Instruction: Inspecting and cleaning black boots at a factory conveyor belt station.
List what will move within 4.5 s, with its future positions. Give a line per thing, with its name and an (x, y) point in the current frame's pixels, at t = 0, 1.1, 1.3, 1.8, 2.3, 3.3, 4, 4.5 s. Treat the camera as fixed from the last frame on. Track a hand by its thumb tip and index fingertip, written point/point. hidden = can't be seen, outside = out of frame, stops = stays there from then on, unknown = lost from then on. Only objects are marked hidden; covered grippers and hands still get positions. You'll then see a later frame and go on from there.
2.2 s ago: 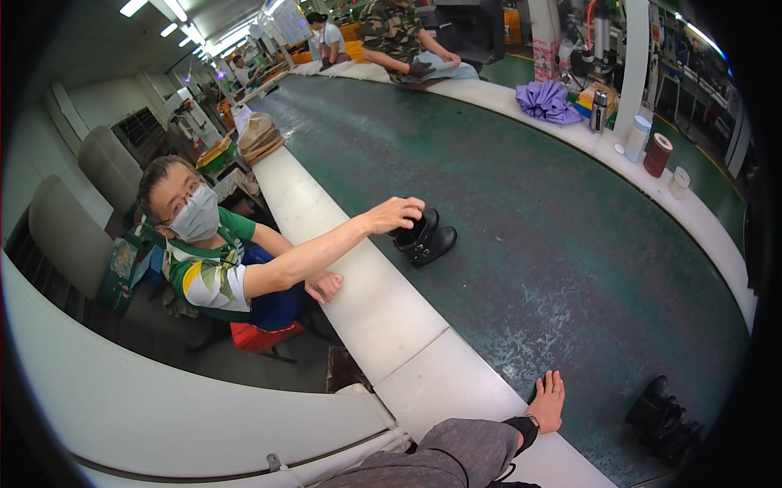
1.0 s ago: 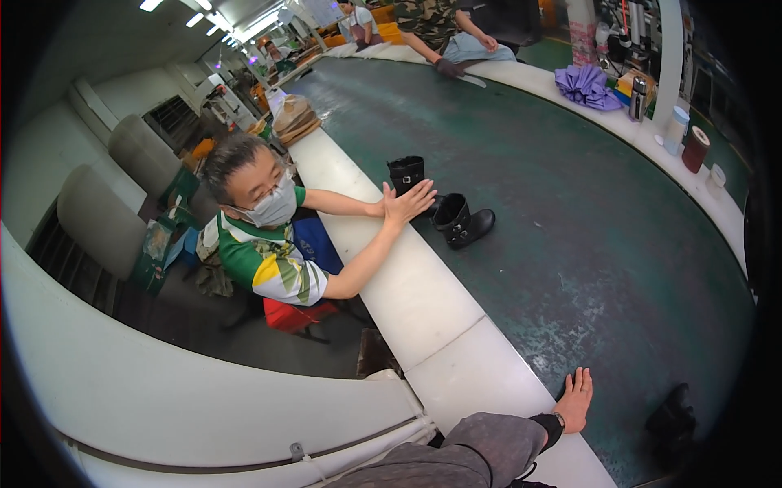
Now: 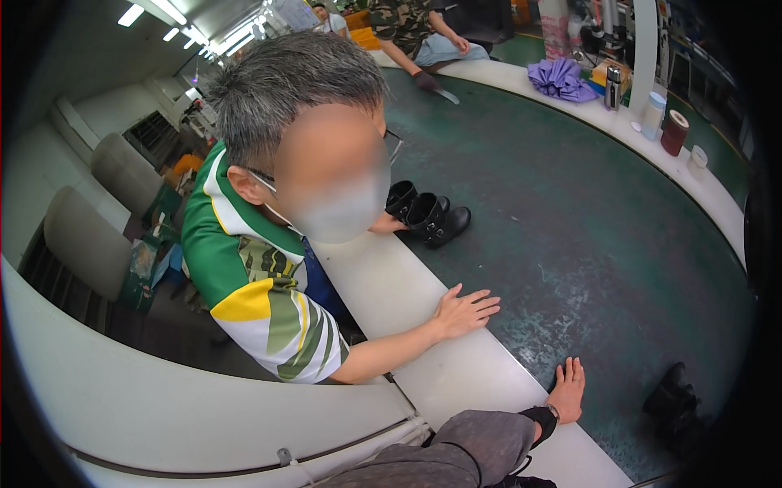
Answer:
left hand: (577, 406)/(581, 369) (572, 400)/(577, 365) (575, 397)/(580, 362) (570, 393)/(573, 356) (575, 383)/(574, 346) (572, 387)/(576, 349) (569, 393)/(574, 355) (561, 400)/(570, 365)
right hand: (591, 389)/(582, 363) outside outside outside outside (451, 483)/(459, 486) (457, 476)/(463, 475) (464, 469)/(465, 468)

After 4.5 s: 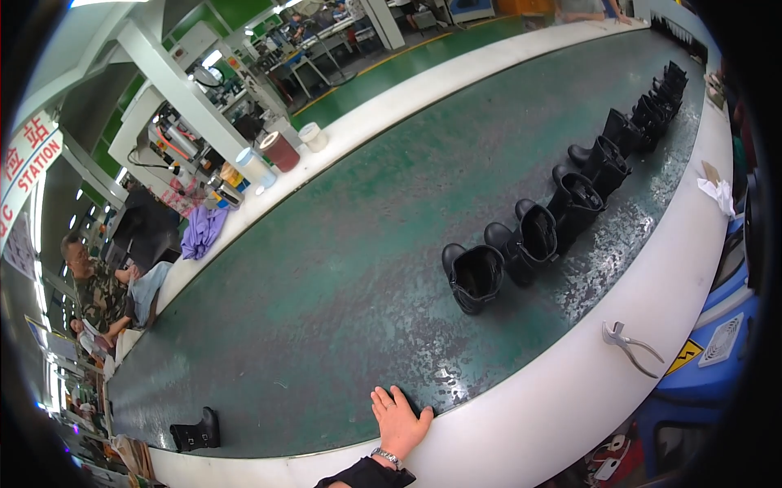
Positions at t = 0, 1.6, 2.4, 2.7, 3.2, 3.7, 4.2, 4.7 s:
left hand: (429, 410)/(391, 390) (426, 398)/(408, 384) (413, 373)/(407, 364) (415, 381)/(408, 370) (435, 393)/(414, 376) (422, 395)/(401, 379) (412, 383)/(388, 361) (401, 386)/(382, 361)
right hand: outside/(510, 486) (553, 431)/(556, 427) (546, 425)/(545, 418) (538, 409)/(539, 415) (533, 402)/(533, 407) (515, 439)/(516, 438) (514, 437)/(514, 432) (503, 436)/(505, 429)

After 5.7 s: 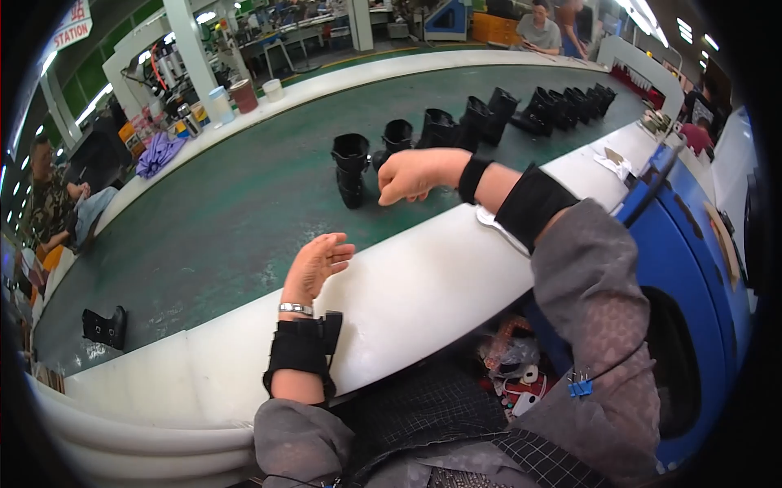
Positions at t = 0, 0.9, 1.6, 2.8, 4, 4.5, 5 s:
black buckled boot: (351, 168) (365, 174) (356, 228) (344, 258) (239, 256) (242, 249) (242, 249)
black buckled boot: (395, 139) (395, 139) (395, 139) (395, 139) (395, 139) (391, 162) (359, 198)
left hand: (331, 235)/(343, 237) (307, 239)/(321, 240) (318, 236)/(323, 241) (303, 239)/(299, 217) (260, 265)/(240, 263) (264, 259)/(239, 247) (294, 236)/(288, 230)
right hand: (384, 201)/(392, 197) (364, 166)/(358, 174) (380, 205)/(358, 221) (344, 290)/(334, 232) (368, 237)/(366, 216) (384, 169)/(400, 157) (389, 179)/(368, 190)

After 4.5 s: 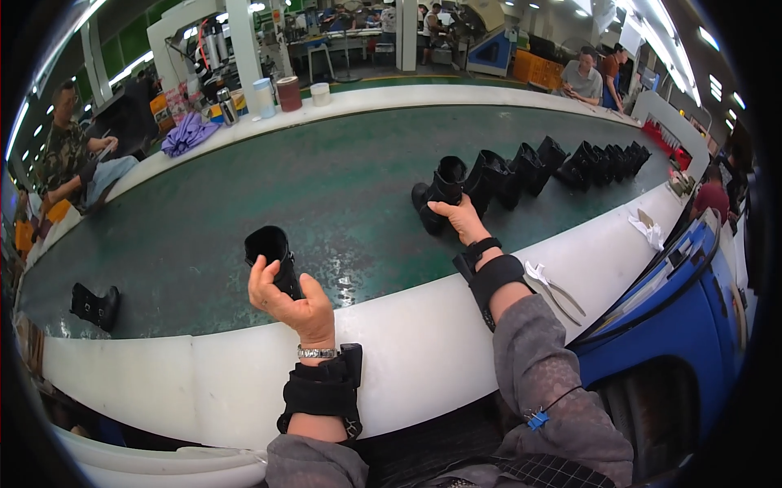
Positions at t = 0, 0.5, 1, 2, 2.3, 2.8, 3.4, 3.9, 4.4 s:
black buckled boot: (440, 195) (409, 233) (409, 255) (404, 237) (433, 259) (346, 254) (291, 261) stops
left hand: (296, 282)/(271, 265) (334, 262)/(328, 253) (368, 279)/(358, 262) (346, 268)/(379, 259) (381, 274)/(382, 264) (335, 257)/(347, 259) (309, 283)/(275, 262) (539, 387)/(549, 380) (546, 417)/(569, 415)
right hand: (432, 202)/(446, 192) (448, 218)/(421, 225) (453, 243)/(420, 246) (451, 288)/(415, 244) (425, 302)/(416, 231) (472, 230)/(439, 214) (583, 105)/(560, 98) (562, 122)/(550, 123) (576, 102)/(568, 111)

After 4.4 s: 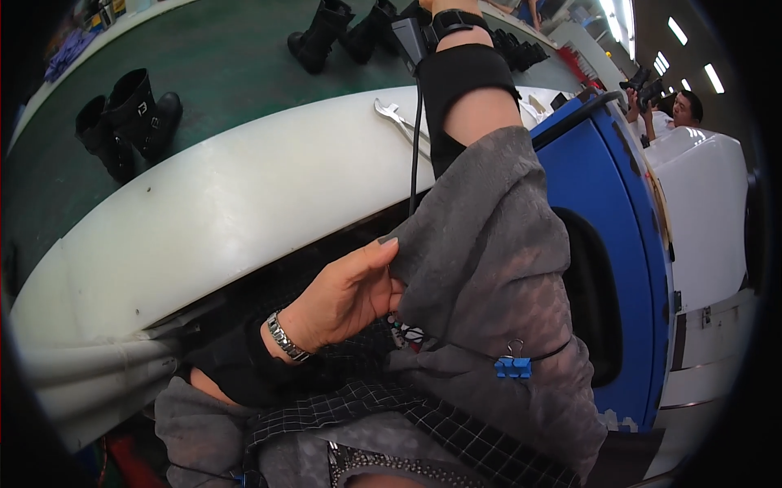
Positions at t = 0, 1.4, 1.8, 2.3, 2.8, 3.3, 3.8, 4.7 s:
left hand: (392, 235)/(428, 240) (410, 356)/(434, 305) (225, 103)/(243, 103) (279, 126)/(284, 138) (241, 110)/(251, 121) (150, 116)/(159, 112) (162, 49)/(167, 52) (172, 99)/(177, 101)
right hand: outside (279, 89)/(279, 92) (338, 27)/(332, 29) (292, 39)/(287, 44) (285, 53)/(288, 52) (221, 117)/(219, 122) (183, 183)/(184, 227) (183, 201)/(190, 209)

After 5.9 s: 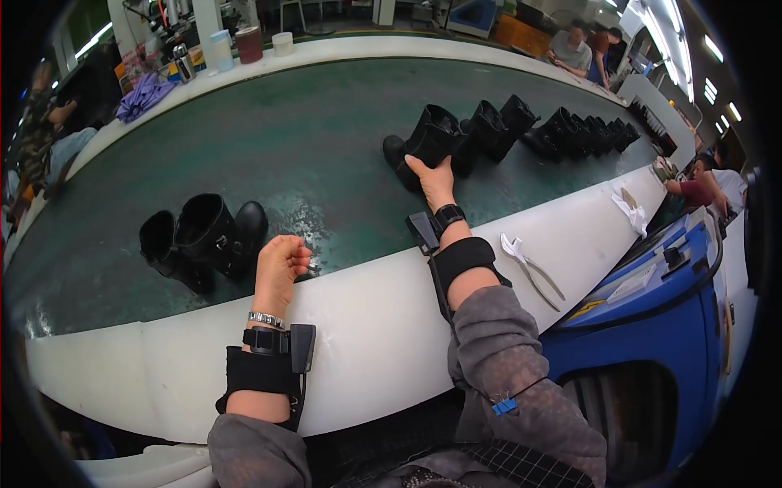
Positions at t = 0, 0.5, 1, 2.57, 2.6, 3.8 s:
black buckled boot: (422, 144) (378, 168) (362, 224) (334, 309) stops
left hand: (294, 239)/(299, 243) (293, 222)/(298, 219) (299, 230)/(301, 200) (323, 262)/(326, 222) (324, 262)/(325, 220) (292, 225)/(295, 214)
right hand: (409, 157)/(432, 145) (396, 162)/(381, 164) (359, 255)/(354, 215) outside outside outside

